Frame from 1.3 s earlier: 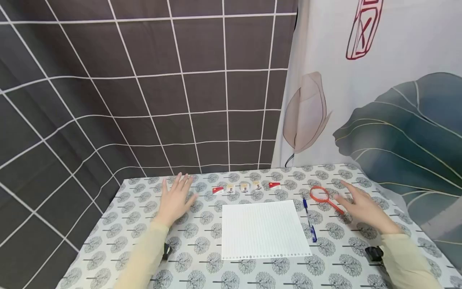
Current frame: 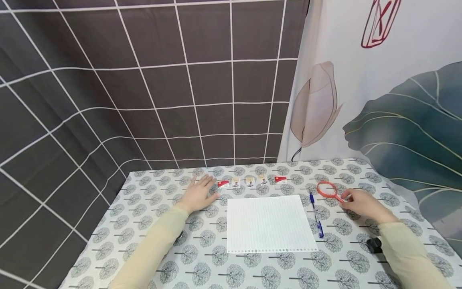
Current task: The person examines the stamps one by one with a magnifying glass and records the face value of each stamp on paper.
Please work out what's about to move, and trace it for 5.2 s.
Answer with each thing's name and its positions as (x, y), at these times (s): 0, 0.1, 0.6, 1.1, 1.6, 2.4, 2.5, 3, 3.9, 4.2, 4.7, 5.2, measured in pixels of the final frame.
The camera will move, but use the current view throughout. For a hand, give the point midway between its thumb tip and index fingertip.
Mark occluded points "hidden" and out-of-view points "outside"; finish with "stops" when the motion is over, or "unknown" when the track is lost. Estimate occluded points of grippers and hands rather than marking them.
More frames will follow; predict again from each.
red magnifying glass: (331, 193) (331, 193) (331, 192) (327, 185) (301, 172) (257, 170) (251, 169) (236, 174) (225, 185) (225, 187) stops
right hand: (346, 202) (345, 203) (345, 204) (341, 198) (312, 182) (268, 177) (262, 178) (248, 184) (237, 193) (236, 195) (237, 197) (237, 199)

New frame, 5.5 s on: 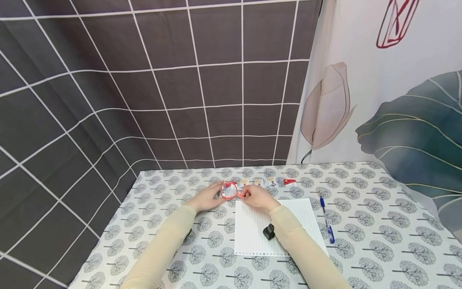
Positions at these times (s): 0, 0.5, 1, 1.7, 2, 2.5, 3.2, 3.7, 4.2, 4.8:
red magnifying glass: (234, 192) (233, 192) (233, 192) (234, 188) (238, 185) (253, 177) (276, 171) (301, 170) (316, 173) (331, 180)
right hand: (245, 201) (245, 201) (245, 201) (245, 198) (251, 195) (265, 187) (288, 182) (311, 181) (327, 185) (344, 194)

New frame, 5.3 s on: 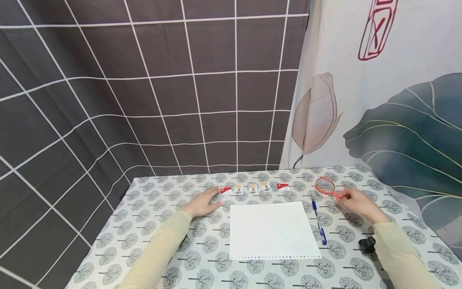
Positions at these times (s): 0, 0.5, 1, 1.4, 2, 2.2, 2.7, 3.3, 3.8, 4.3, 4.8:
red magnifying glass: (329, 189) (332, 194) (336, 198) (337, 200) (338, 202) (338, 202) (339, 204) (337, 195) stops
right hand: (342, 203) (347, 208) (350, 209) (352, 211) (351, 212) (351, 212) (352, 207) (339, 192) (325, 194) (320, 204) (318, 207)

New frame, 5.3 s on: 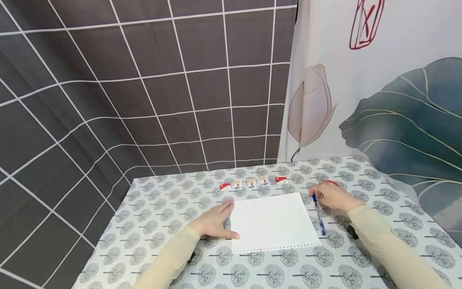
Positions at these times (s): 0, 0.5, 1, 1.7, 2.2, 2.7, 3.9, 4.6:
blue pen: (319, 214) (316, 215) (317, 215) (311, 208) (302, 204) (296, 205) (293, 182) (302, 175)
right hand: (319, 199) (321, 202) (327, 201) (319, 190) (313, 188) (308, 188) (297, 179) (287, 180)

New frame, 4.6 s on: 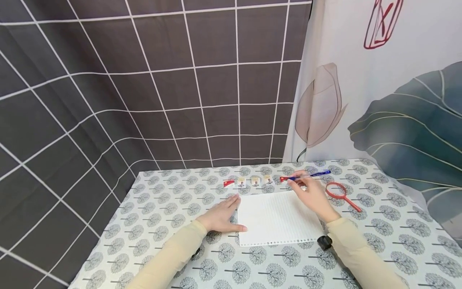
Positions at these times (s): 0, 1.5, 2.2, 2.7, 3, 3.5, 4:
blue pen: (308, 176) (278, 189) (268, 190) (266, 191) (263, 192) stops
right hand: (292, 181) (265, 195) (259, 199) (257, 202) (254, 203) stops

